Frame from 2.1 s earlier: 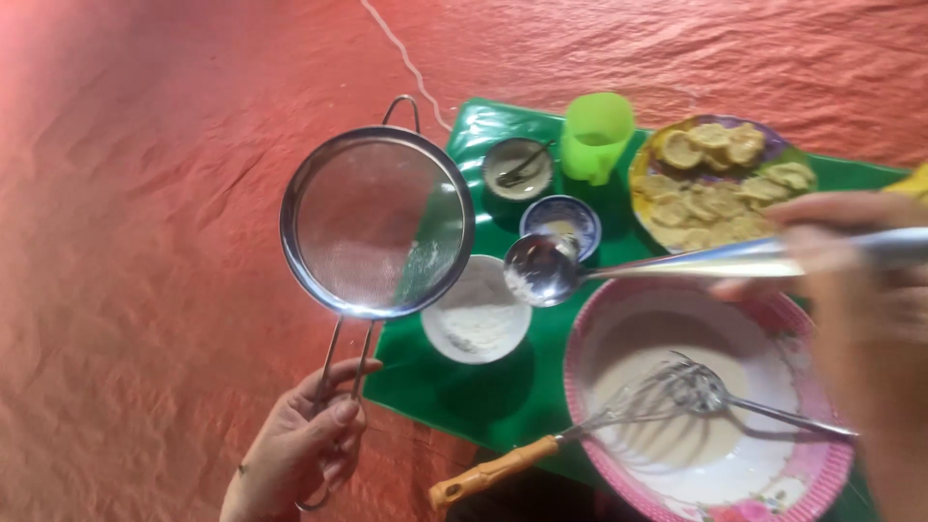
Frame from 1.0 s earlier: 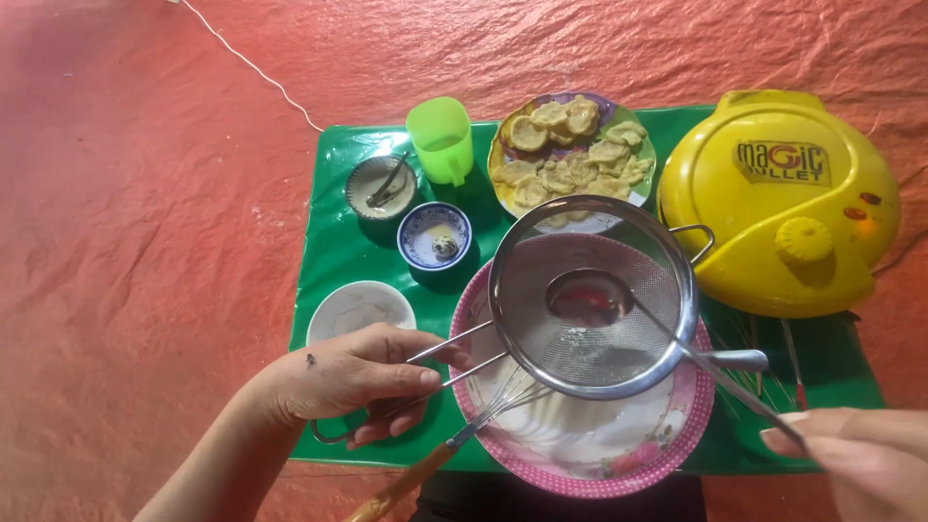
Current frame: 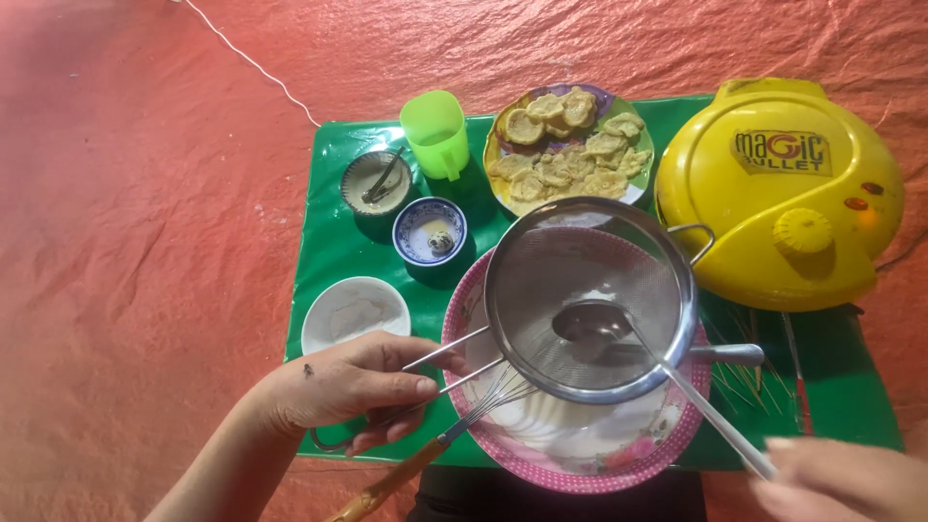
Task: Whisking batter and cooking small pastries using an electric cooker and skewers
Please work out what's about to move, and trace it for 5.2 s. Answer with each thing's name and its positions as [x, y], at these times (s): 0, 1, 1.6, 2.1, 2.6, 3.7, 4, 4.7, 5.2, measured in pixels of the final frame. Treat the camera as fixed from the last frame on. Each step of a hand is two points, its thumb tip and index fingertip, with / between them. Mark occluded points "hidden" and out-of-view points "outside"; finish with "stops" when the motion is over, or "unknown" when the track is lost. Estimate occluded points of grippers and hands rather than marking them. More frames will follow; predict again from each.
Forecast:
metal mesh sieve: [592, 300] [587, 264] [573, 268] [580, 280] [567, 271] [592, 315] [579, 302] [614, 316] [602, 298]
large steel ladle spoon: [676, 380] [668, 332] [627, 321] [644, 314] [640, 307] [680, 360] [649, 336] [735, 319] [678, 387]
left hand: [435, 388]/[474, 385] [458, 361]/[491, 353] [453, 376]/[482, 369] [457, 385]/[486, 374] [442, 380]/[475, 366] [438, 390]/[480, 377] [437, 397]/[473, 376] [453, 391]/[482, 371] [453, 381]/[493, 359]
right hand: [780, 506]/[752, 488] [766, 499]/[720, 416] [710, 443]/[676, 401] [711, 430]/[688, 393] [722, 454]/[686, 401] [789, 501]/[754, 441] [726, 438]/[714, 397] [864, 440]/[836, 392] [795, 511]/[768, 471]

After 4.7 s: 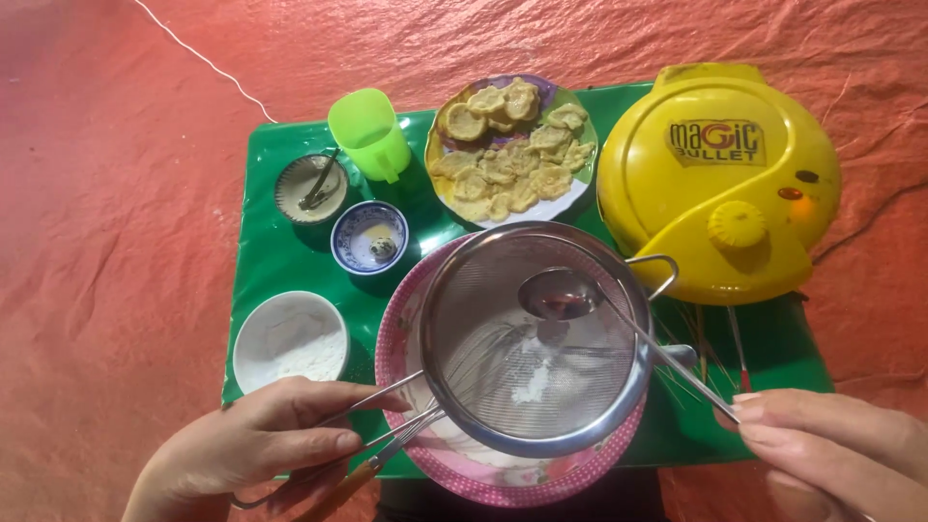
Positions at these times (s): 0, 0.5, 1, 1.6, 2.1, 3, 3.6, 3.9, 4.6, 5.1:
metal mesh sieve: [536, 339] [518, 323] [504, 328] [504, 330] [507, 335] [507, 341] [513, 341] [497, 339] [225, 354] [247, 359]
large steel ladle spoon: [650, 345] [615, 404] [601, 398] [606, 406] [614, 406] [632, 410] [629, 359] [656, 336] [288, 294] [286, 282]
left hand: [360, 434]/[400, 404] [361, 424]/[411, 392] [350, 432]/[398, 402] [348, 438]/[397, 404] [350, 440]/[399, 407] [343, 449]/[395, 412] [344, 450]/[394, 417] [319, 458]/[371, 421] outside/[210, 472] outside/[228, 468]
right hand: [770, 476]/[743, 426] outside/[694, 494] outside/[665, 491] [690, 519]/[684, 493] [690, 485]/[708, 459] [718, 479]/[723, 435] [718, 483]/[712, 434] [744, 421]/[736, 417] [274, 217]/[279, 232] [246, 206]/[251, 213]

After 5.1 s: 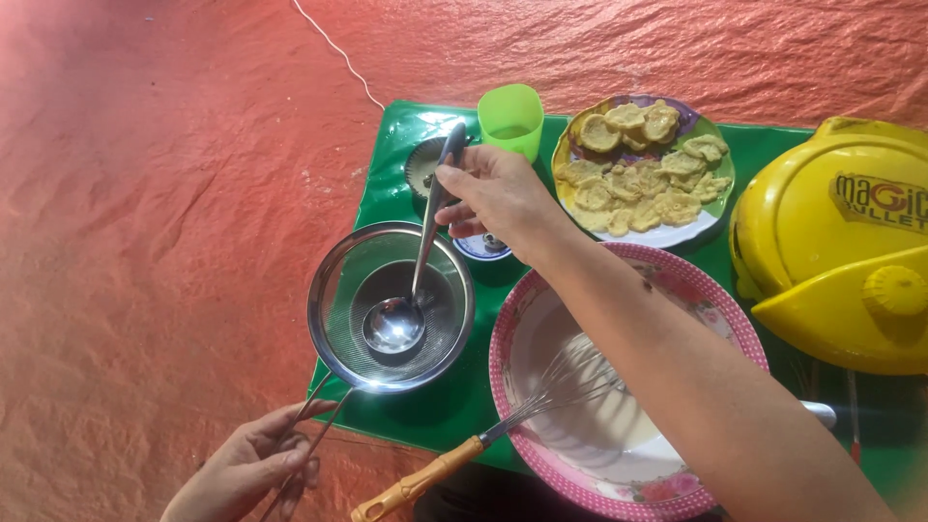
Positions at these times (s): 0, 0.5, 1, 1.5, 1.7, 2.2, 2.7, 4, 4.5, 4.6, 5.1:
wire whisk with wooden handle: [499, 428] [499, 428] [499, 428] [499, 428] [498, 427] [512, 422] [556, 424] [607, 397] [578, 404] [570, 405] [577, 407]
small steel spoon: [819, 415] [819, 415] [819, 415] [819, 415] [819, 415] [744, 394] [776, 387] [794, 351] [680, 386] [698, 368] [659, 376]
left hand: [307, 454]/[334, 405] [296, 474]/[323, 411] unknown
right hand: [438, 167]/[437, 174] [449, 179]/[443, 175] [548, 192]/[549, 139] [911, 464]/[921, 407] [841, 456]/[859, 405] [792, 420]/[791, 381] [824, 406]/[807, 387] [844, 367]/[826, 351] [722, 404]/[702, 385] [741, 399]/[719, 378] [689, 409]/[673, 385]

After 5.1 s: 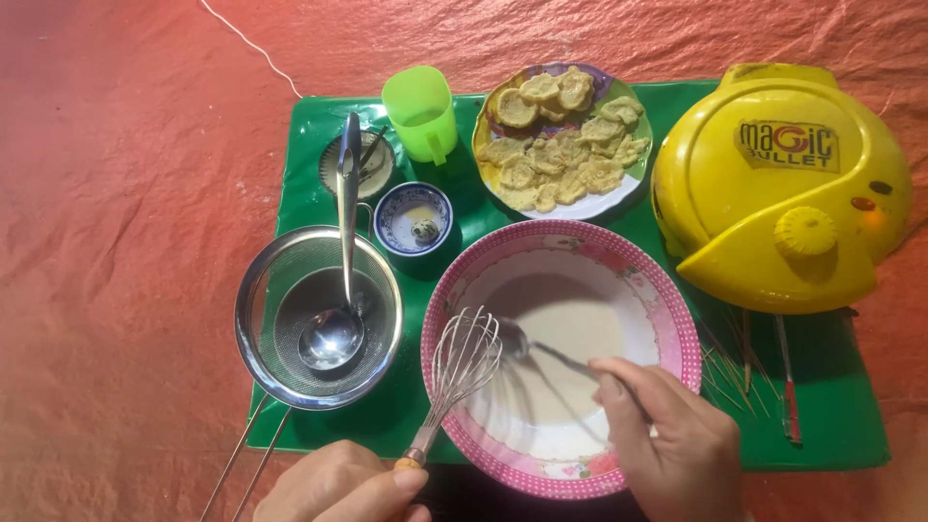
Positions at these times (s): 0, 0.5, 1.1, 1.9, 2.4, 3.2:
wire whisk with wooden handle: [426, 432] [452, 440] [461, 439] [504, 423] [511, 420] [451, 431]
small steel spoon: [567, 361] [650, 307] [650, 292] [668, 361] [673, 318] [658, 349]
left hand: [436, 491]/[428, 456] [471, 486]/[456, 471] [472, 479]/[464, 459] [516, 468]/[506, 444] [519, 471]/[505, 441] [411, 474]/[425, 452]
right hand: [612, 386]/[597, 363] [707, 340]/[699, 321] [711, 311]/[695, 299] [740, 319]/[713, 331] [760, 318]/[740, 312] [773, 275]/[811, 207]

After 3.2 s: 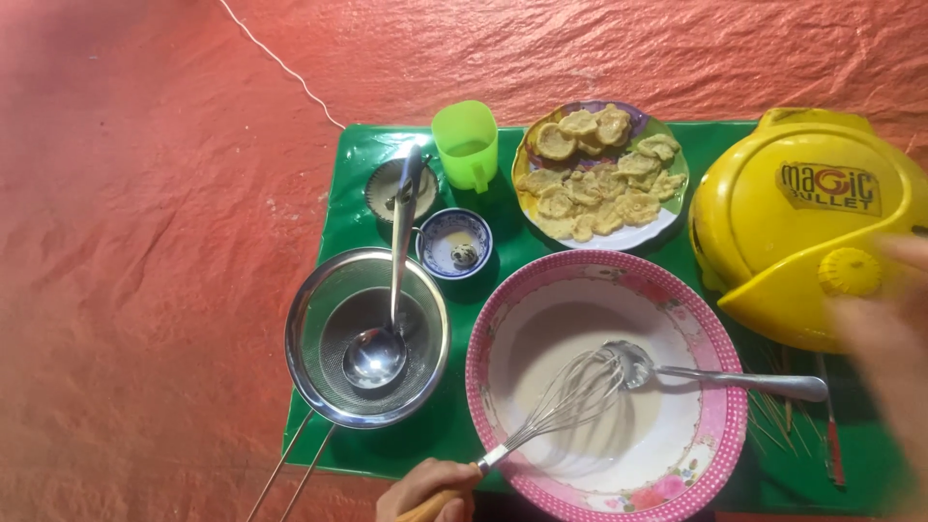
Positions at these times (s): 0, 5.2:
right hand: [832, 308]/[871, 245] [482, 165]/[491, 185]

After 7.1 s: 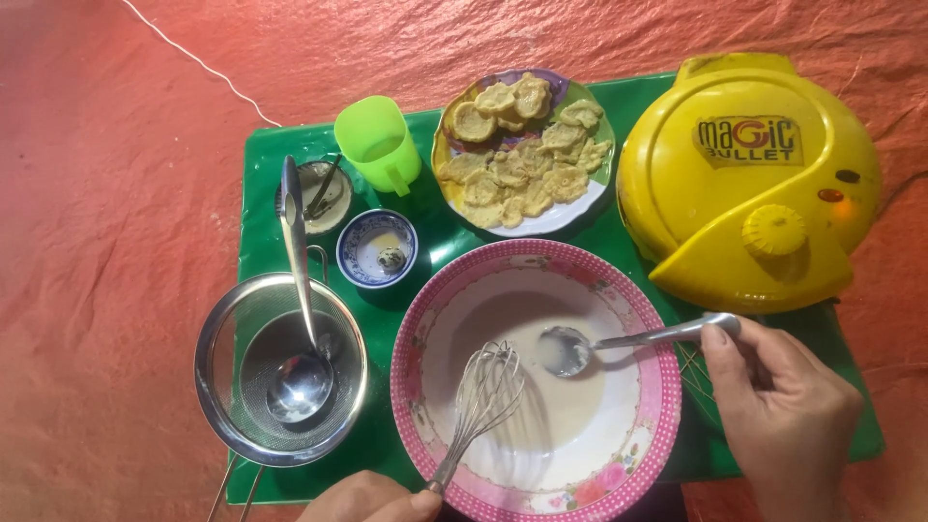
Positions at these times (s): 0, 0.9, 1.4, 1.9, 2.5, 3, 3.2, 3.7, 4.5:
wire whisk with wooden handle: [450, 463] [439, 446] [459, 449] [450, 460] [450, 477] [378, 497] [400, 473] [440, 450] [436, 477]
small steel spoon: [638, 339] [596, 287] [649, 368] [615, 330] [563, 315] [552, 360] [595, 324] [632, 303] [635, 386]
left hand: outside/[449, 484] [446, 495]/[436, 465] [455, 494]/[451, 462] [446, 519]/[443, 482] outside/[444, 520] outside outside/[391, 499] [435, 487]/[433, 467] outside/[430, 510]
right hand: [715, 326]/[721, 319] [635, 283]/[622, 274] [698, 327]/[673, 335] [687, 350]/[673, 330] [617, 308]/[602, 296] [590, 328]/[571, 334] [638, 297]/[618, 297] [681, 268]/[661, 272] [740, 348]/[705, 348]

